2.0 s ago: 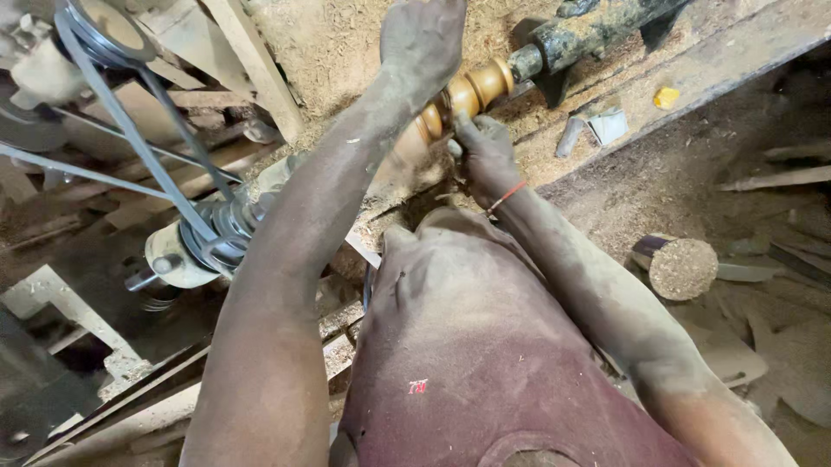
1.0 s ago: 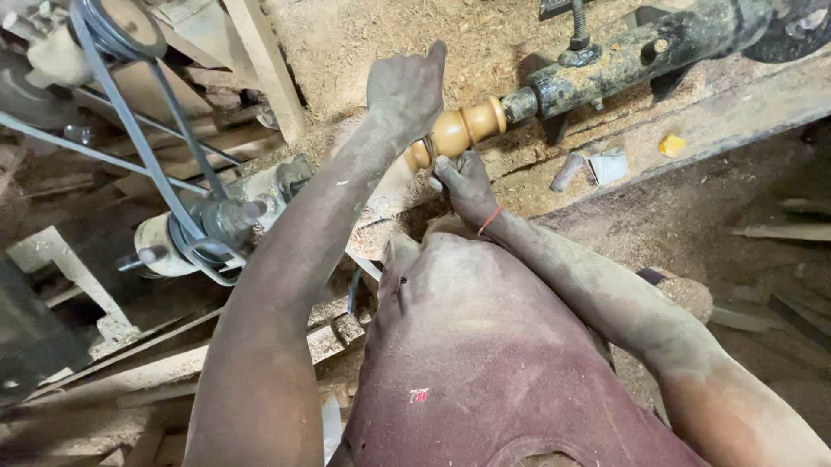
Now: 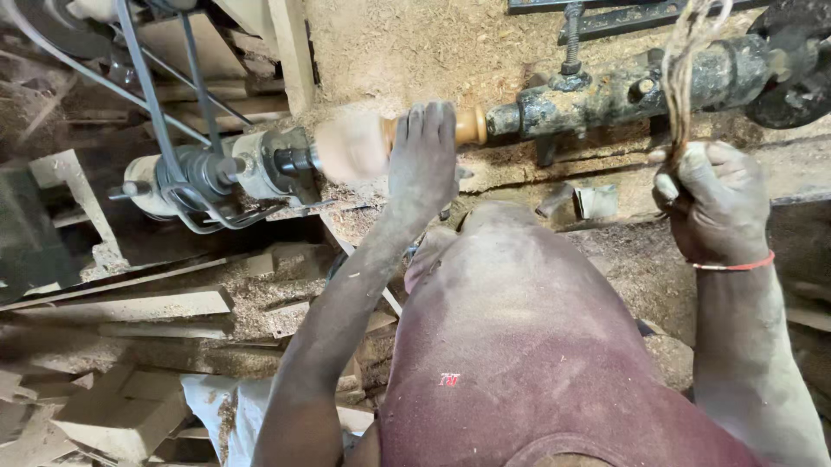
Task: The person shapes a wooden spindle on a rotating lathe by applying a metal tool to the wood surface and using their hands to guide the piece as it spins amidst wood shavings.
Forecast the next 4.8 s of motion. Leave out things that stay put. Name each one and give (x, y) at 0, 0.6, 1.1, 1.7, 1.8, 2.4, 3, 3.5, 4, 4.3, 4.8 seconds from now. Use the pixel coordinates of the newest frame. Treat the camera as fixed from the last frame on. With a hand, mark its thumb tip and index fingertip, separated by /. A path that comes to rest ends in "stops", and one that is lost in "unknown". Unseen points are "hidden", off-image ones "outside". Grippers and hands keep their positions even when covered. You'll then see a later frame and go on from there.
brown twine cord: (679, 80) (768, 53) (824, 67) outside outside outside outside outside outside outside (819, 92)
left hand: (465, 176)/(444, 104) (461, 143)/(460, 108) (502, 157)/(477, 108) (505, 153)/(476, 105) (505, 153)/(473, 106) (507, 158)/(471, 108) (495, 154)/(462, 114) (475, 154)/(450, 117) (460, 155)/(437, 124) (462, 148)/(441, 115) (451, 163)/(433, 131)
right hand: (689, 145)/(665, 168) (755, 111)/(739, 135) (822, 107)/(783, 125) outside/(816, 146) outside/(816, 147) outside/(818, 149) outside outside outside outside (829, 138)/outside

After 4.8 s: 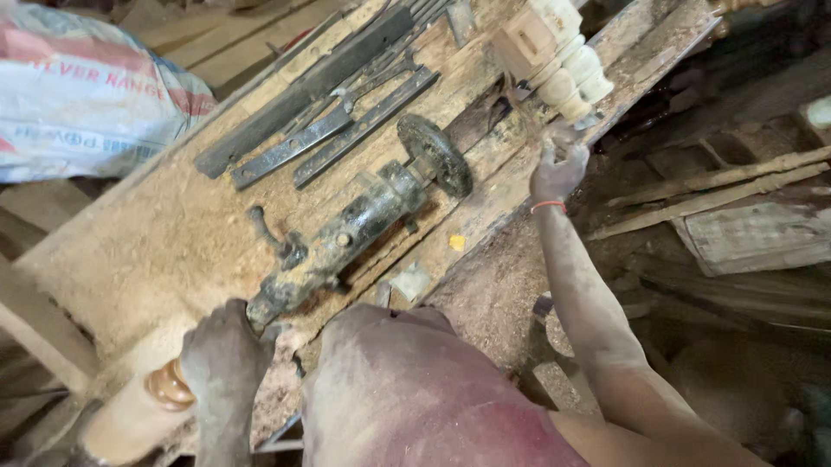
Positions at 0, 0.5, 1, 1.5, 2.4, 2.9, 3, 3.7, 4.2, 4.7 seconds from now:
left hand: (280, 329)/(244, 316) (300, 295)/(265, 274) (299, 307)/(259, 278) (296, 316)/(256, 278) (239, 369)/(173, 320) outside outside outside outside outside/(144, 442)
right hand: (547, 137)/(569, 137) (571, 164)/(570, 165) (571, 169)/(567, 170) (586, 182)/(584, 183) (572, 206)/(571, 204) (555, 220)/(548, 232) (551, 226)/(542, 241) (391, 308)/(394, 302) (517, 195)/(515, 190) (547, 109)/(567, 96)

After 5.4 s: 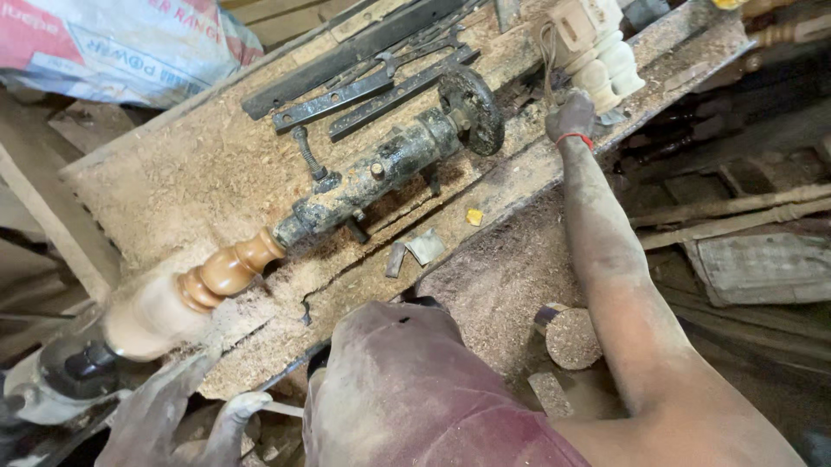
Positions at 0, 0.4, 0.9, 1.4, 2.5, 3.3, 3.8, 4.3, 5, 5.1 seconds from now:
brown twine cord: (548, 67) (557, 120) (338, 298) (285, 332) (206, 316) (240, 275) (255, 280) (223, 277) (223, 296) (230, 292)
left hand: (244, 406)/(209, 354) (302, 378)/(281, 332) (327, 364)/(334, 326) (304, 376)/(302, 365) (104, 211)/(56, 210) (204, 210)/(210, 214) (239, 222)/(236, 225) (202, 193)/(199, 196) (183, 227)/(179, 227) (206, 234)/(203, 234)
right hand: (553, 108)/(564, 101) (532, 174)/(537, 167) (360, 356)/(358, 343) (307, 389)/(315, 372) (288, 356)/(300, 381) (269, 306)/(279, 306) (276, 303)/(281, 301) (261, 320)/(275, 330) (264, 348)/(286, 352) (261, 330)/(282, 338)

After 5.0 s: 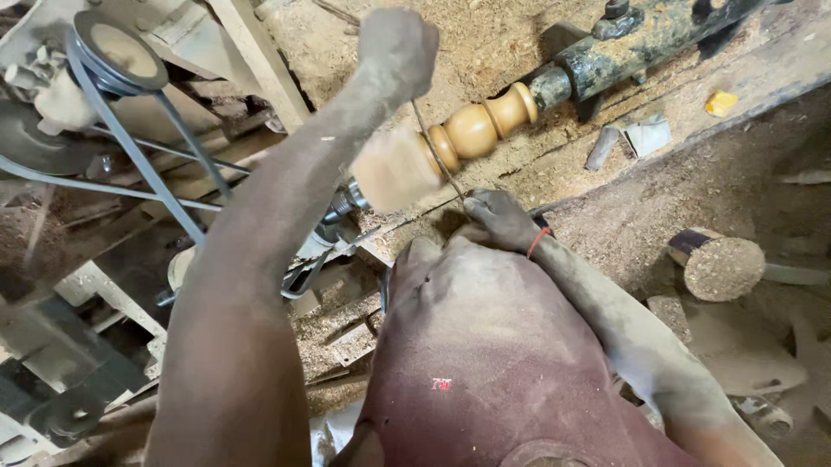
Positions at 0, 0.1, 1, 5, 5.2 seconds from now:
brown twine cord: (434, 147) (436, 146) (435, 140) (427, 129) (432, 131)
left hand: (408, 61)/(402, 61) (424, 75)/(420, 74) unknown
right hand: (466, 208)/(480, 217) (459, 191)/(472, 204) (463, 191)/(484, 206) (468, 199)/(487, 225) (466, 200)/(487, 225)

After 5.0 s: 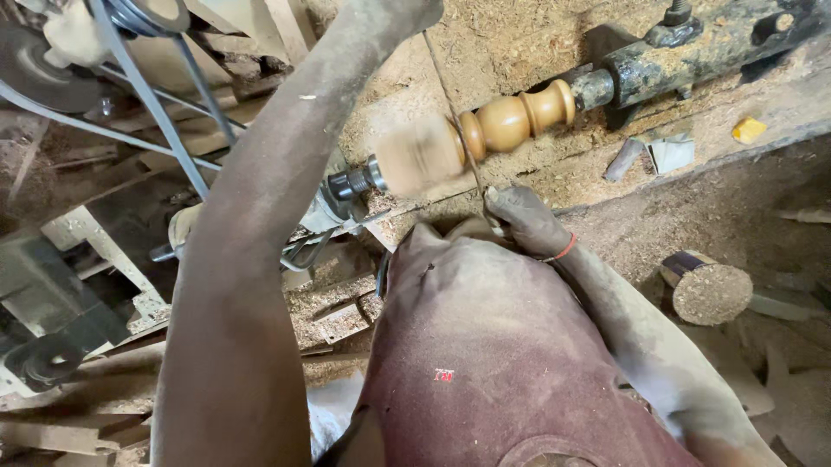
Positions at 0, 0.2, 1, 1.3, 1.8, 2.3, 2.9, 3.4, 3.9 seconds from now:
brown twine cord: (454, 117) (458, 119) (464, 126) (458, 133) (448, 122) (465, 126) (476, 117) (469, 115) (459, 110)
right hand: (487, 196)/(501, 225) (482, 196)/(500, 224) (474, 166)/(485, 185) (467, 161)/(471, 156) (465, 164)/(469, 182) (488, 208)/(501, 227) (486, 153)/(492, 155) (488, 148)/(486, 134) (485, 191)/(499, 212)

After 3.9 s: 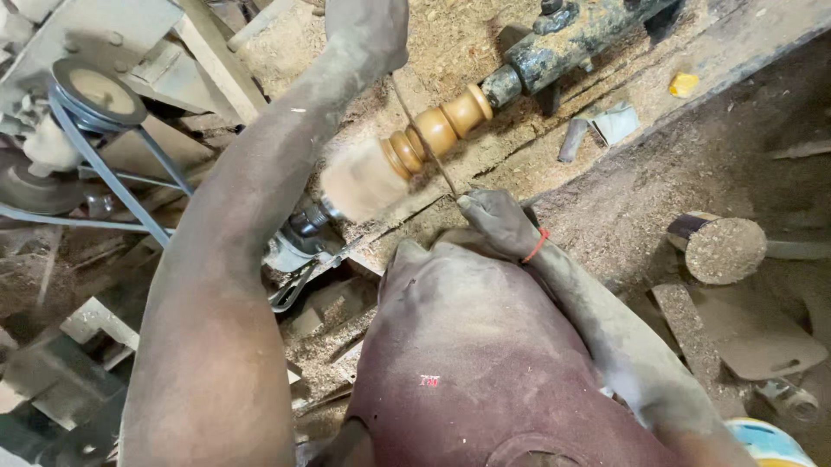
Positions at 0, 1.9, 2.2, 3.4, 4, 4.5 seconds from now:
brown twine cord: (422, 136) (387, 122) (426, 149) (617, 111) (678, 77) (737, 10)
left hand: (388, 51)/(381, 51) outside (291, 64)/(271, 124) (610, 159)/(585, 147) (663, 116)/(658, 96) (685, 110)/(669, 130)
right hand: (462, 204)/(481, 223) (474, 215)/(490, 233) (558, 172)/(576, 197) (668, 69)/(645, 92) (743, 4)/outside outside

